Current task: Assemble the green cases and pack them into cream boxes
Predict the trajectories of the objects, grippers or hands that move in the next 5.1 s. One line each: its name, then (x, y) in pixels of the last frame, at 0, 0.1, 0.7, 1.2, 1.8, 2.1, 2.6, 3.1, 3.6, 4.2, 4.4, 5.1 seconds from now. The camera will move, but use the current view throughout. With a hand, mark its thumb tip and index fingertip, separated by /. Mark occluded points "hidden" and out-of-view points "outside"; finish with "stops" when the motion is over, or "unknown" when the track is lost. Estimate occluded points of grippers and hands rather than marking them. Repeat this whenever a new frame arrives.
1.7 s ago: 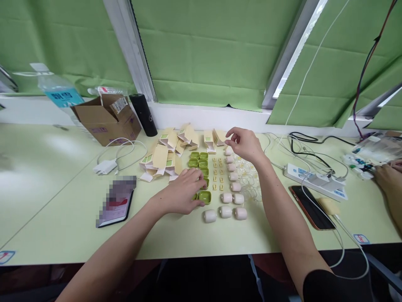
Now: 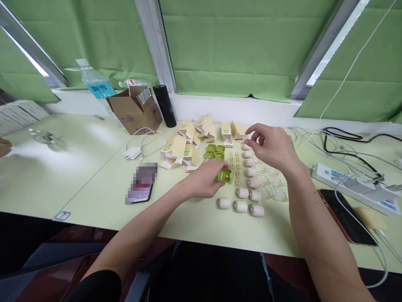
green case base: (224, 175) (223, 167) (228, 126) (227, 129) (229, 130) (230, 130) (229, 130) (227, 127) (232, 137) (234, 141) (235, 142) (234, 135)
small yellow clip: (237, 182) (237, 182) (237, 182) (237, 182) hidden hidden hidden (250, 144) (247, 133) (243, 133) (241, 134) (236, 135)
left hand: (223, 184)/(229, 172) (224, 176)/(229, 162) (234, 133)/(227, 124) (232, 138)/(225, 124) (235, 141)/(229, 126) (234, 140)/(230, 126) (234, 140)/(230, 125) (229, 131)/(231, 123) (230, 141)/(233, 131) (235, 147)/(239, 134) (236, 148)/(240, 136) (233, 140)/(236, 127)
right hand: (247, 142)/(246, 138) (247, 141)/(246, 138) (251, 160)/(247, 161) (250, 169)/(246, 171) (239, 178)/(235, 177) (237, 176)/(233, 175) (243, 175)/(233, 175) (247, 146)/(251, 146) (248, 134)/(244, 133) (244, 137)/(237, 145) (245, 139)/(239, 147) (245, 138)/(240, 137)

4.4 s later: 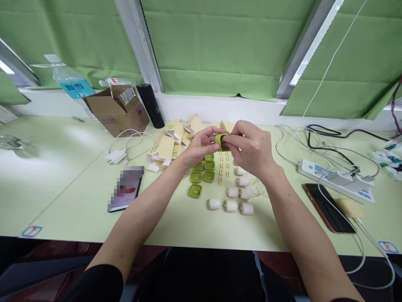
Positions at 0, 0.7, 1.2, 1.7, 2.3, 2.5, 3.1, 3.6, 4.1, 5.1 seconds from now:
green case base: (221, 142) (220, 134) (222, 133) (222, 132) (229, 129) (227, 131) (221, 129) (222, 130) (221, 130) (217, 124)
small yellow clip: (227, 133) (221, 134) (221, 134) (222, 133) (219, 122) (218, 123) hidden hidden hidden (215, 125)
left hand: (222, 148)/(226, 135) (218, 139)/(223, 126) (217, 137)/(226, 124) (218, 135)/(227, 126) (225, 127)/(220, 132) (223, 128)/(217, 135) (219, 127)/(226, 132) (215, 128)/(223, 133) (216, 131)/(224, 131) (212, 123)/(219, 126)
right hand: (231, 138)/(226, 147) (231, 138)/(227, 137) (223, 141)/(220, 135) (222, 141)/(221, 140) (226, 140)/(230, 121) (225, 142)/(228, 123) (222, 140)/(226, 130) (224, 139)/(216, 134) (224, 140)/(216, 135) (222, 138)/(220, 130)

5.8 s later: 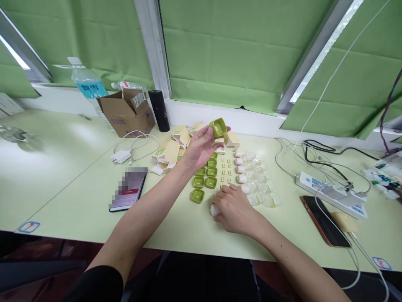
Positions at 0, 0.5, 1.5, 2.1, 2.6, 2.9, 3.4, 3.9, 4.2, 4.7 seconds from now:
green case base: (219, 128) (219, 130) (226, 137) (222, 138) (217, 161) (218, 165) stops
white cylindrical roller: (215, 210) (245, 130) (234, 140) (230, 139) (222, 166) (224, 169) (222, 169) stops
left hand: (216, 127)/(222, 126) (219, 128)/(224, 130) (230, 140)/(227, 134) (229, 148)/(226, 129) (222, 166)/(225, 162) (224, 171)/(227, 162) (225, 170)/(228, 161) (226, 174)/(227, 159) (224, 169)/(225, 165) (224, 172)/(225, 164)
right hand: (218, 216)/(218, 211) (236, 136)/(239, 130) (227, 137)/(228, 142) (224, 137)/(222, 142) (224, 170)/(218, 161) (225, 172)/(219, 165) (225, 172)/(218, 164) (226, 172)/(217, 161) stops

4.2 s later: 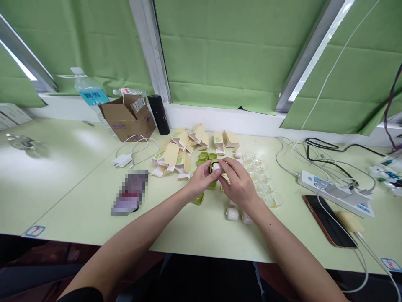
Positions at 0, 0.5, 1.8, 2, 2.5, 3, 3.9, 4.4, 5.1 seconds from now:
green case base: (214, 166) (214, 167) (211, 158) (209, 156) (202, 150) (209, 156) (215, 159) (220, 163) (220, 184)
white cylindrical roller: (216, 168) (217, 169) (213, 157) (211, 155) (207, 152) (215, 158) (221, 162) hidden hidden
clear plastic case cover: (274, 200) (274, 200) (287, 182) (258, 159) (228, 150) (224, 160) (223, 163) (223, 165) (220, 189)
left hand: (222, 170)/(224, 165) (222, 172)/(223, 165) (210, 158)/(212, 153) (207, 158)/(210, 150) (205, 157)/(204, 143) (213, 163)/(213, 148) (216, 167)/(216, 150) (218, 172)/(221, 154) (219, 193)/(231, 179)
right hand: (220, 174)/(215, 160) (222, 173)/(216, 160) (293, 189)/(294, 192) (262, 166)/(265, 158) (229, 153)/(227, 142) (222, 162)/(221, 154) (220, 175)/(219, 157) (220, 175)/(221, 158) (242, 160)/(239, 152)

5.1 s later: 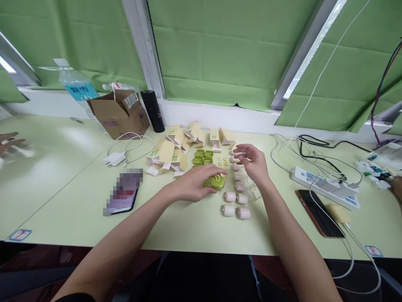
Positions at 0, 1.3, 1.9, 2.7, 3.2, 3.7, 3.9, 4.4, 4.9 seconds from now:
green case base: (217, 181) (215, 197) stops
clear plastic case cover: (217, 186) (215, 203) stops
cream cardboard box: (226, 136) (227, 136) (211, 132) (223, 152) (222, 154) (227, 152) (225, 153) stops
left hand: (216, 190)/(228, 176) (208, 165)/(207, 169) (204, 153)/(200, 143) (214, 163)/(219, 156) (218, 169)/(220, 157) (221, 186)/(223, 151) (221, 175)/(221, 153) (219, 171)/(216, 156) (218, 170)/(216, 157)
right hand: (238, 157)/(236, 149) (235, 148)/(234, 146) (230, 164)/(227, 155) (226, 173)/(222, 161) (224, 172)/(224, 161) (227, 168)/(228, 157) (226, 170)/(226, 158) (225, 174)/(222, 159) (222, 175)/(222, 160)

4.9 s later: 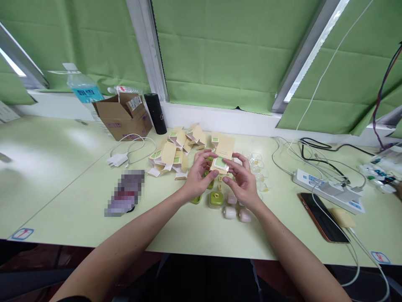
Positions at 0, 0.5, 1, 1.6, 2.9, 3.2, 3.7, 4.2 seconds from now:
green case base: (216, 198) (216, 198) (216, 198) (216, 198) (237, 168) (235, 166) (228, 169) (221, 173)
clear plastic case cover: (216, 205) (216, 205) (216, 205) (216, 205) (227, 168) (226, 165) hidden hidden
cream cardboard box: (223, 154) (222, 155) (224, 154) (208, 153) (212, 168) (212, 171) stops
left hand: (219, 171)/(217, 158) (220, 172)/(217, 162) (221, 171)/(214, 151) (211, 166)/(198, 140) (201, 172)/(214, 164) (202, 174)/(219, 167) (204, 174)/(219, 165) (205, 176)/(219, 165)
right hand: (223, 177)/(223, 161) (225, 175)/(221, 165) (227, 174)/(217, 170) (219, 186)/(221, 181) (234, 176)/(235, 157) (232, 174)/(233, 156) (228, 175)/(223, 161) (230, 177)/(222, 171)

